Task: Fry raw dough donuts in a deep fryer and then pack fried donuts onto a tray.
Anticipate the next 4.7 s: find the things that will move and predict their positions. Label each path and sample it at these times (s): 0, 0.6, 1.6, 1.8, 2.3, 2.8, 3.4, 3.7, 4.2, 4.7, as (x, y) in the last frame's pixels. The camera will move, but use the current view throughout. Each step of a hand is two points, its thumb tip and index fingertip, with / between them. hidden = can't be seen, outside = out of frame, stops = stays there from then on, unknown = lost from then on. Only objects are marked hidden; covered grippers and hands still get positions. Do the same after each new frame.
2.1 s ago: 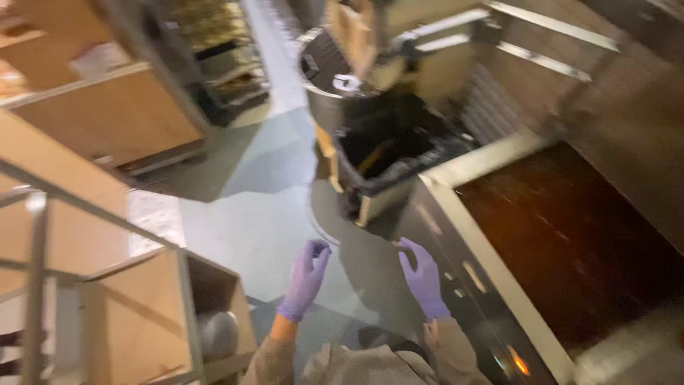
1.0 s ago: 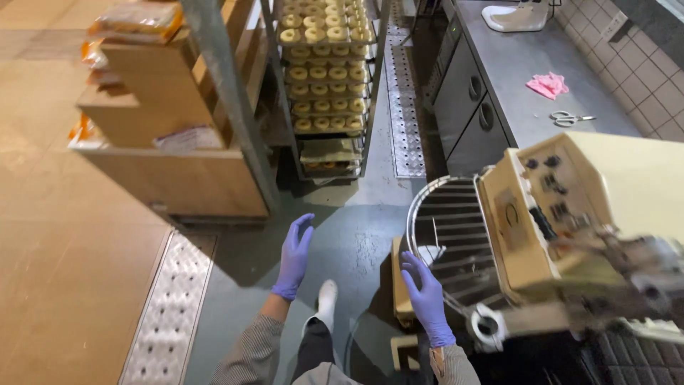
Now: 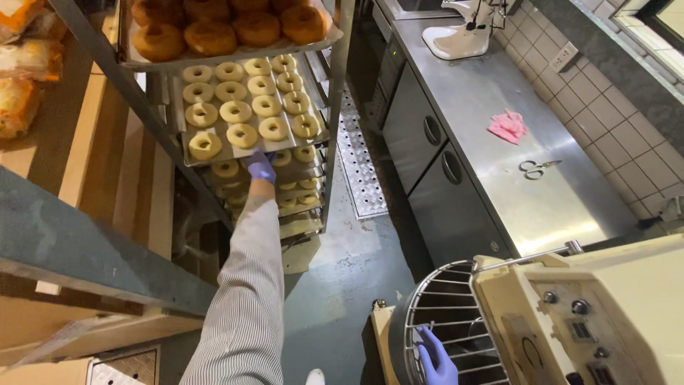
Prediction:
metal baking tray: (250, 107) (280, 265) outside outside outside outside outside outside outside outside
raw dough donut: hidden (350, 203) hidden hidden outside outside hidden hidden hidden hidden
raw dough donut: hidden (364, 243) outside outside outside hidden outside hidden hidden hidden
raw dough donut: hidden (321, 222) outside outside outside outside outside outside outside outside
raw dough donut: hidden (297, 187) outside outside outside outside outside outside outside outside
raw dough donut: hidden (264, 176) outside outside outside outside outside outside outside outside
raw dough donut: hidden (262, 195) outside outside outside outside outside outside outside outside
raw dough donut: hidden (230, 179) outside outside outside outside outside outside outside outside
raw dough donut: hidden (227, 201) outside outside outside outside outside outside outside outside
raw dough donut: hidden (224, 222) outside outside outside outside outside outside outside outside
raw dough donut: hidden (217, 249) outside outside outside outside outside outside outside outside
raw dough donut: hidden (263, 219) outside outside outside outside outside outside outside outside
raw dough donut: hidden (259, 244) outside outside outside outside outside outside outside outside
raw dough donut: hidden (302, 212) outside outside outside outside outside outside outside outside
raw dough donut: hidden (300, 237) outside outside outside outside outside outside outside outside
raw dough donut: hidden (336, 208) outside outside outside outside outside outside outside outside
raw dough donut: hidden (338, 231) outside outside outside outside outside outside outside outside
raw dough donut: hidden (212, 281) outside outside outside outside outside outside outside outside
raw dough donut: (204, 144) (205, 340) outside outside outside outside outside outside outside outside
raw dough donut: hidden (258, 274) outside outside outside outside outside outside outside outside
raw dough donut: (242, 135) (259, 322) outside outside outside outside outside outside outside outside
raw dough donut: hidden (299, 264) outside outside outside outside outside outside outside outside
raw dough donut: (274, 128) (308, 318) outside outside outside outside outside outside outside outside
raw dough donut: hidden (341, 260) outside outside outside outside outside outside outside outside
raw dough donut: (305, 125) (355, 317) outside outside outside outside outside outside outside outside
left hand: (258, 147)/(263, 146) (271, 336)/(272, 331) outside outside outside outside outside outside outside outside
right hand: (420, 347)/(424, 327) (445, 367)/(440, 341) outside outside outside outside outside outside outside outside

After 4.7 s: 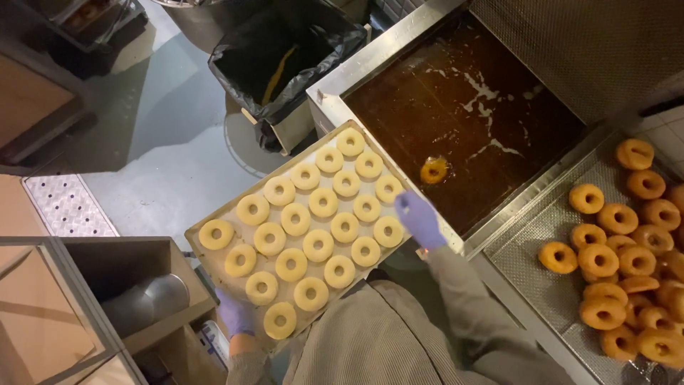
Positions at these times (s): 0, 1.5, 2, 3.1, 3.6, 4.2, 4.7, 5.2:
raw dough donut: (389, 231) (469, 71) stops
raw dough donut: (389, 188) (378, 185) (363, 187) (388, 143) stops
raw dough donut: (367, 207) (354, 205) (357, 205) (389, 176) stops
raw dough donut: (369, 165) (363, 160) (367, 162) (359, 162) (356, 165) (326, 182) (395, 161) (390, 140)
raw dough donut: (346, 183) (339, 179) (343, 180) (337, 180) (334, 185) (319, 190) (388, 168) (400, 141)
left hand: (221, 287)/(229, 286) (238, 288)/(225, 281) (233, 280)/(228, 275) (211, 288)/(228, 281) (226, 285)/(225, 281) (228, 280)/(223, 277) (209, 282)/(225, 281) (210, 284)/(232, 285)
right hand: (398, 203)/(400, 198) (390, 192)/(380, 189) (380, 183)/(386, 174) (367, 177)/(361, 168) (365, 158)/(365, 161) (335, 184)/(343, 173) (404, 152)/(413, 137) (348, 132)/(349, 133)

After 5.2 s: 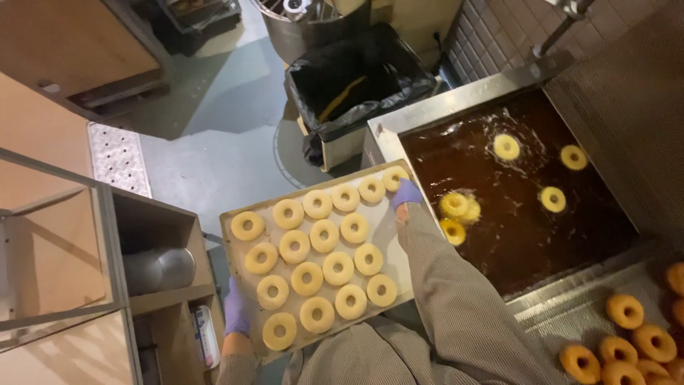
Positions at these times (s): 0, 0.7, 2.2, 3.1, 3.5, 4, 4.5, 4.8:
metal baking tray: (326, 257) (328, 259) (337, 253) (338, 246) (338, 249) (330, 252) stops
raw dough donut: (394, 179) (370, 190) (480, 159) hidden hidden hidden hidden hidden
raw dough donut: (372, 189) (365, 197) (499, 172) hidden hidden hidden hidden hidden
raw dough donut: (345, 197) (343, 197) (317, 200) (454, 189) hidden hidden hidden hidden
raw dough donut: (317, 204) (315, 203) (315, 206) (450, 193) hidden hidden hidden hidden
raw dough donut: (354, 228) (350, 227) (315, 232) (348, 219) (327, 226) (373, 206) (440, 188) (440, 188)
raw dough donut: (324, 235) (320, 234) (283, 241) (317, 225) (310, 231) (365, 213) (453, 182) (453, 182)
raw dough donut: (368, 259) (364, 259) (337, 263) (368, 249) (367, 253) stops
raw dough donut: (338, 268) (333, 268) (305, 273) (337, 259) stops
right hand: (400, 173)/(400, 174) (369, 191)/(382, 183) (315, 202)/(323, 191) (354, 220)/(361, 212) (351, 220)/(352, 205) (384, 208)/(393, 197) (413, 199)/(410, 198) (365, 254)/(372, 244)

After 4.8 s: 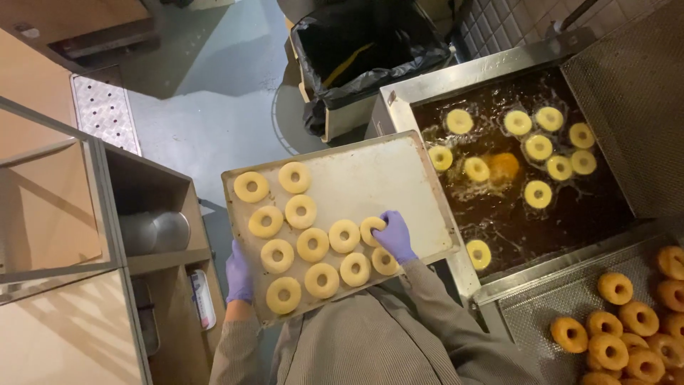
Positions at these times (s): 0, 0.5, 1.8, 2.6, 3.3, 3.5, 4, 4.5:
raw dough donut: (373, 230) (340, 241) (463, 187) hidden hidden hidden hidden hidden
raw dough donut: (344, 236) (337, 249) (514, 178) hidden hidden hidden hidden hidden
raw dough donut: (386, 260) (388, 260) (380, 270) (462, 187) (484, 184) (484, 184) (484, 184) hidden
raw dough donut: (355, 268) (354, 272) (357, 268) (450, 183) hidden hidden hidden hidden
raw dough donut: (294, 178) (292, 178) (295, 175) (290, 175) (292, 177) (261, 184) (387, 154) (459, 187)
raw dough donut: (251, 187) (249, 188) (251, 185) (246, 184) (251, 183) (245, 184) (383, 160) (471, 171)
right hand: (373, 231)/(380, 222) (340, 245)/(347, 232) (384, 262)/(389, 245) (459, 175)/(485, 157) (296, 174)/(302, 166) (266, 182)/(270, 167) (383, 153)/(391, 142) (372, 174)/(368, 167)

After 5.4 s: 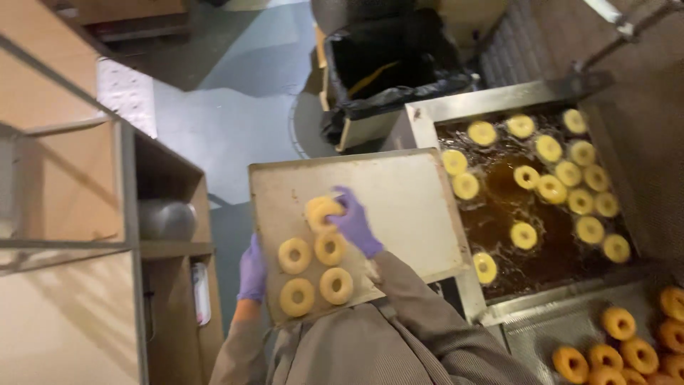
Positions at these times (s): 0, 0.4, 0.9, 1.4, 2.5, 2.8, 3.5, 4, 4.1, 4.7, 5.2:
metal baking tray: (358, 230) (354, 230) (363, 225) (365, 223) (364, 219) (366, 218) (350, 223) (349, 219) (345, 221) (337, 334) outside
raw dough donut: (326, 210) (483, 201) (488, 198) hidden hidden hidden hidden hidden hidden hidden hidden
raw dough donut: (318, 215) (478, 206) (514, 199) hidden hidden hidden hidden hidden hidden hidden hidden
raw dough donut: (330, 247) (329, 244) (330, 247) (297, 254) (507, 182) (507, 182) (507, 182) (507, 182) (507, 182) hidden hidden
raw dough donut: (294, 256) (293, 250) (298, 252) (293, 261) (471, 194) (471, 194) (471, 194) (471, 194) (471, 194) hidden hidden
raw dough donut: (336, 286) (335, 281) (338, 284) (338, 285) (338, 278) (330, 285) (448, 209) (511, 199) (511, 199) hidden hidden
raw dough donut: (296, 296) (295, 291) (300, 293) (299, 292) (301, 287) (305, 286) (445, 213) (503, 208) (503, 208) hidden hidden
left hand: (254, 235)/(264, 242) (255, 228)/(259, 235) (257, 232)/(265, 237) (258, 230)/(266, 238) (260, 226)/(269, 233) (263, 225)/(269, 233) (258, 225)/(260, 239) (255, 223)/(258, 242) (249, 230)/(257, 251) (229, 314)/(235, 325) (324, 373)/(317, 358)
right hand: (328, 217)/(334, 190) (479, 197)/(498, 185) (329, 244)/(335, 233) (295, 256)/(298, 238) (340, 277)/(343, 262) (337, 287)/(335, 274) (436, 212)/(452, 197) (495, 204)/(510, 193) (494, 231)/(519, 220) outside/(393, 384) outside

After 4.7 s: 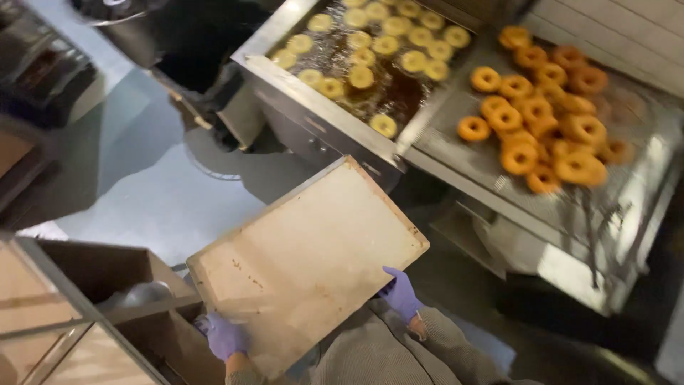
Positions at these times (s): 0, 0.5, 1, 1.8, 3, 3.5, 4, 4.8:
metal baking tray: (308, 265) (415, 305) (484, 300) (565, 250) (565, 250) hidden hidden hidden
metal tongs: (598, 241) (598, 241) (598, 241) (598, 241) (457, 155) (464, 40) (451, 61) (440, 86)
left hand: (206, 313)/(227, 323) (324, 301)/(317, 299) (436, 336)/(439, 339) (465, 292)/(467, 294) (295, 172)/(307, 172) (246, 117)/(260, 118) (246, 90)/(256, 95) (292, 62)/(303, 64)
right hand: (386, 267)/(377, 266) (474, 363)/(482, 349) (591, 349)/(573, 334) (614, 328)/(599, 311) (427, 199)/(430, 190) (460, 67)/(468, 69) (447, 72)/(452, 78) (447, 99)/(455, 107)

